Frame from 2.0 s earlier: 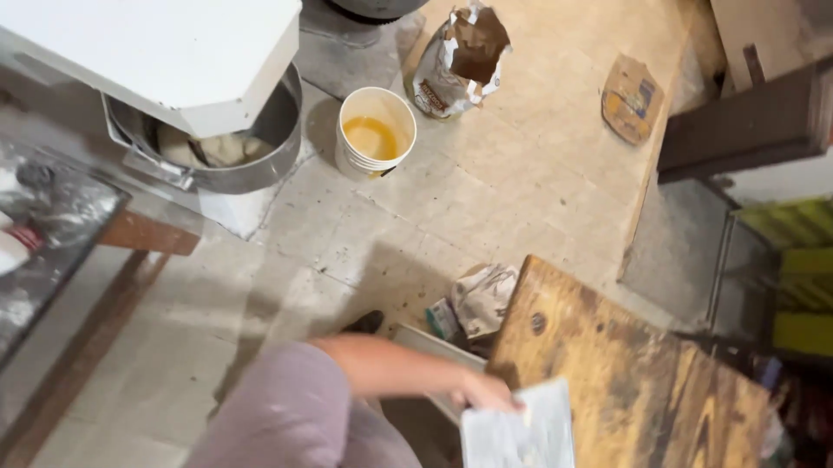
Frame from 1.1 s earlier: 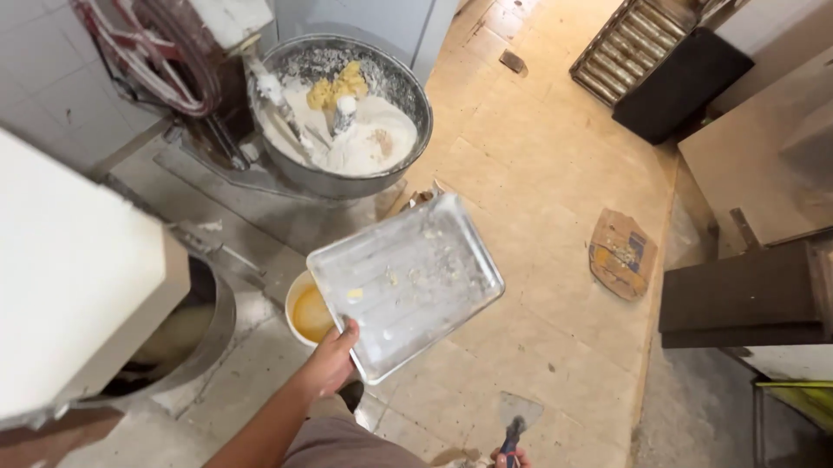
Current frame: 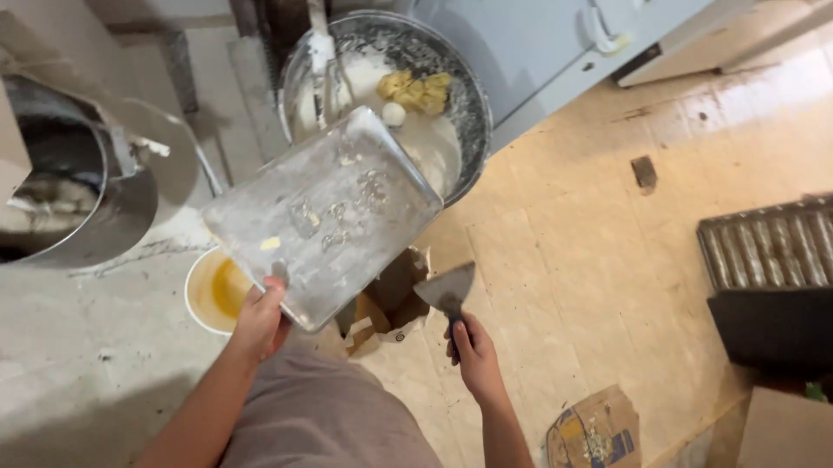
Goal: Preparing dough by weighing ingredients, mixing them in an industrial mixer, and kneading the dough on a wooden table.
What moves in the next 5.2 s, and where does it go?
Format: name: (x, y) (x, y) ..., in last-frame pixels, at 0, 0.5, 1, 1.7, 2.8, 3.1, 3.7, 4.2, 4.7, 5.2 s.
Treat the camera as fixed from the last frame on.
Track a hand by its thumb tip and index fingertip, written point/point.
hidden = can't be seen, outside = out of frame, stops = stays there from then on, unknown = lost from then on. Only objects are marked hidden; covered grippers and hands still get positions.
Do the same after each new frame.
rectangular metal scale tray: (324, 217) (360, 199) (381, 185) (381, 171) (330, 164) (222, 152) (231, 145) (185, 172) (184, 218) (278, 223)
metal scraper with dark handle: (449, 299) (383, 222) (363, 128) (341, 112) (436, 68) (464, 141) (412, 169) (357, 162) (320, 119) (418, 226)
left hand: (284, 280)/(287, 283) (311, 228)/(326, 233) (325, 180)/(337, 191) (324, 167)/(331, 160) (275, 183)/(288, 184) (199, 166)/(206, 172) (200, 157)/(213, 168) (167, 223)/(177, 226) (177, 301)/(174, 304) (224, 260)/(234, 253)
right hand: (458, 324)/(447, 334) (390, 231)/(401, 241) (375, 138)/(375, 160) (359, 124)/(361, 149) (434, 95)/(438, 93) (456, 156)/(450, 155) (407, 180)/(413, 184) (359, 179)/(364, 171) (322, 134)/(329, 128) (416, 249)/(423, 245)

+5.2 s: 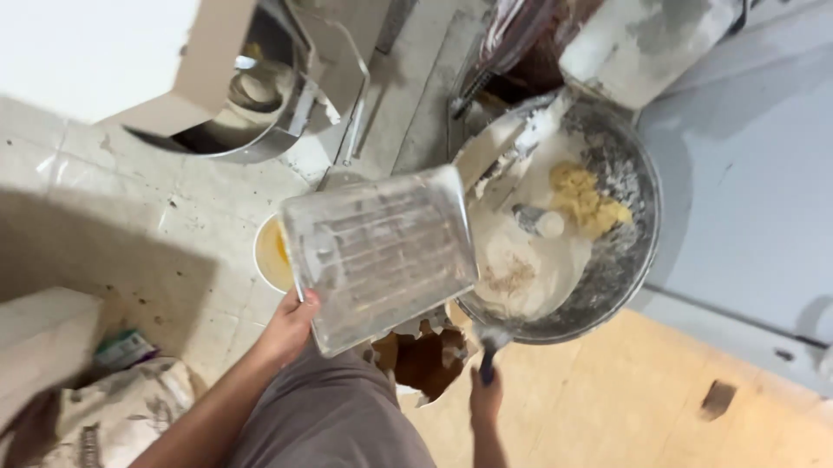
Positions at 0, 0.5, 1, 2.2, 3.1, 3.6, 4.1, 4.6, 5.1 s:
rectangular metal scale tray: (380, 257) (356, 322) (201, 323) outside outside stops
metal scraper with dark handle: (491, 346) (411, 445) (315, 428) hidden hidden hidden outside hidden hidden
left hand: (314, 290)/(326, 278) (250, 384)/(252, 398) (90, 418)/(87, 431) outside outside outside outside outside outside
right hand: (473, 367)/(480, 365) (422, 422)/(427, 424) (347, 415)/(368, 404) outside outside outside outside unknown

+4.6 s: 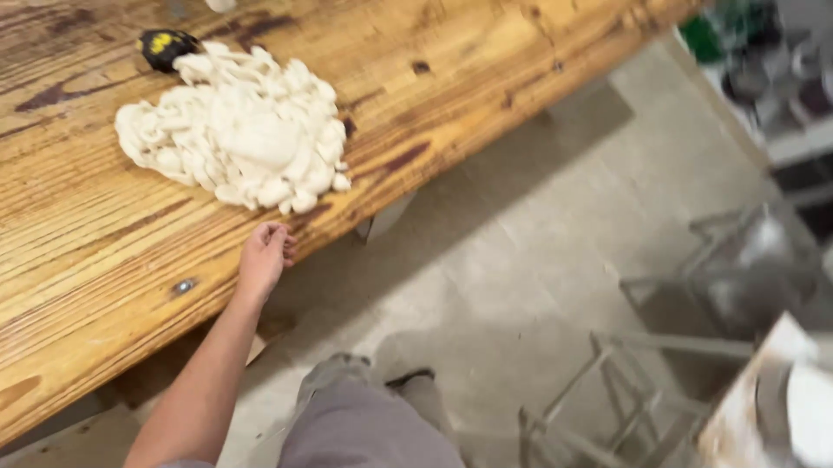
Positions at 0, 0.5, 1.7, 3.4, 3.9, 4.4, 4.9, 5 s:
large pile of dough scraps: (245, 130) (250, 138) (300, 147) hidden hidden hidden hidden hidden
left hand: (281, 229)/(286, 230) (154, 142)/(148, 156) (396, 133)/(386, 133) (428, 325)/(413, 327) outside outside outside outside

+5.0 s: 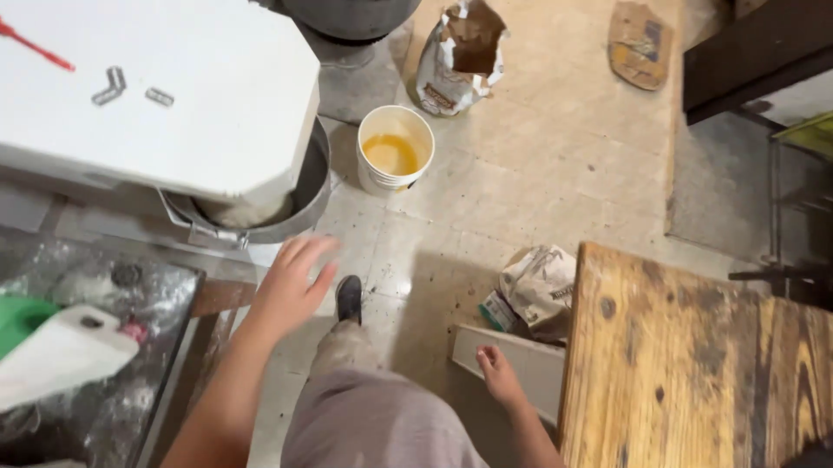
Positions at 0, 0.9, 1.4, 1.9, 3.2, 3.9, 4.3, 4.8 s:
white plastic bucket with yellow and green label: (394, 149) (394, 149) (393, 157) (395, 144) outside outside outside (389, 3)
right hand: (480, 357)/(477, 359) (434, 169)/(440, 162) (419, 151)/(421, 147) (430, 170)/(431, 172) outside outside outside outside

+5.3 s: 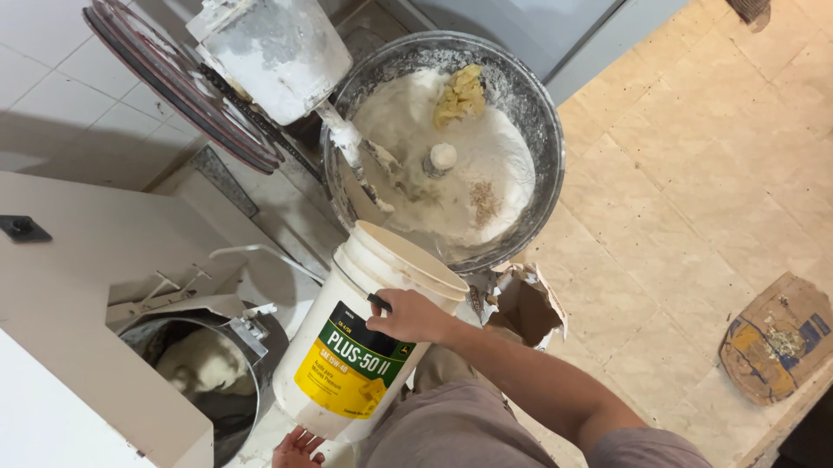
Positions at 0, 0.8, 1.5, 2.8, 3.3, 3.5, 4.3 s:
white plastic bucket with yellow and green label: (368, 331) (376, 325) (364, 343) (367, 365) (352, 353) (361, 344) (328, 344)
left hand: (293, 427)/(309, 419) (307, 427)/(320, 417) (310, 459)/(310, 432) (326, 412)/(337, 401) outside/(235, 466) (170, 455)/(147, 435) (177, 437)/(157, 419)
right hand: (371, 324)/(380, 321) (357, 338)/(370, 338) (358, 350)/(369, 351) (330, 437)/(338, 431) (356, 387)/(365, 378) (368, 376)/(373, 368) (332, 340)/(339, 340)

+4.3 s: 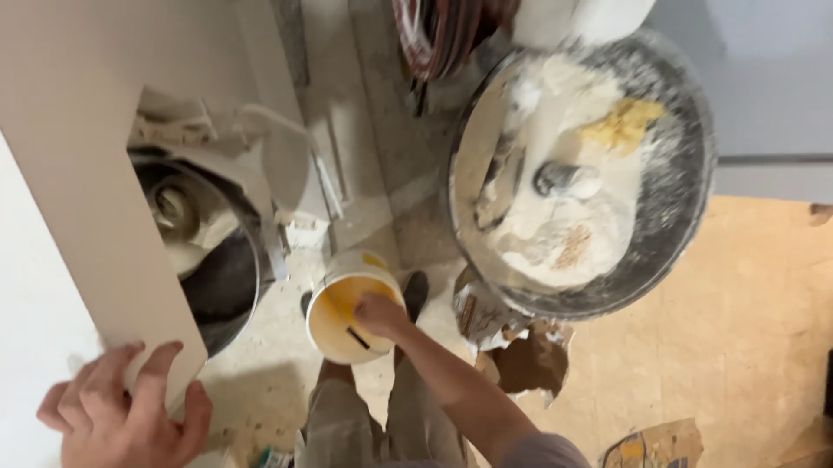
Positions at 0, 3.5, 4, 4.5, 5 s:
left hand: (186, 382)/(171, 346) outside outside outside outside
right hand: (363, 308)/(367, 310) outside unknown

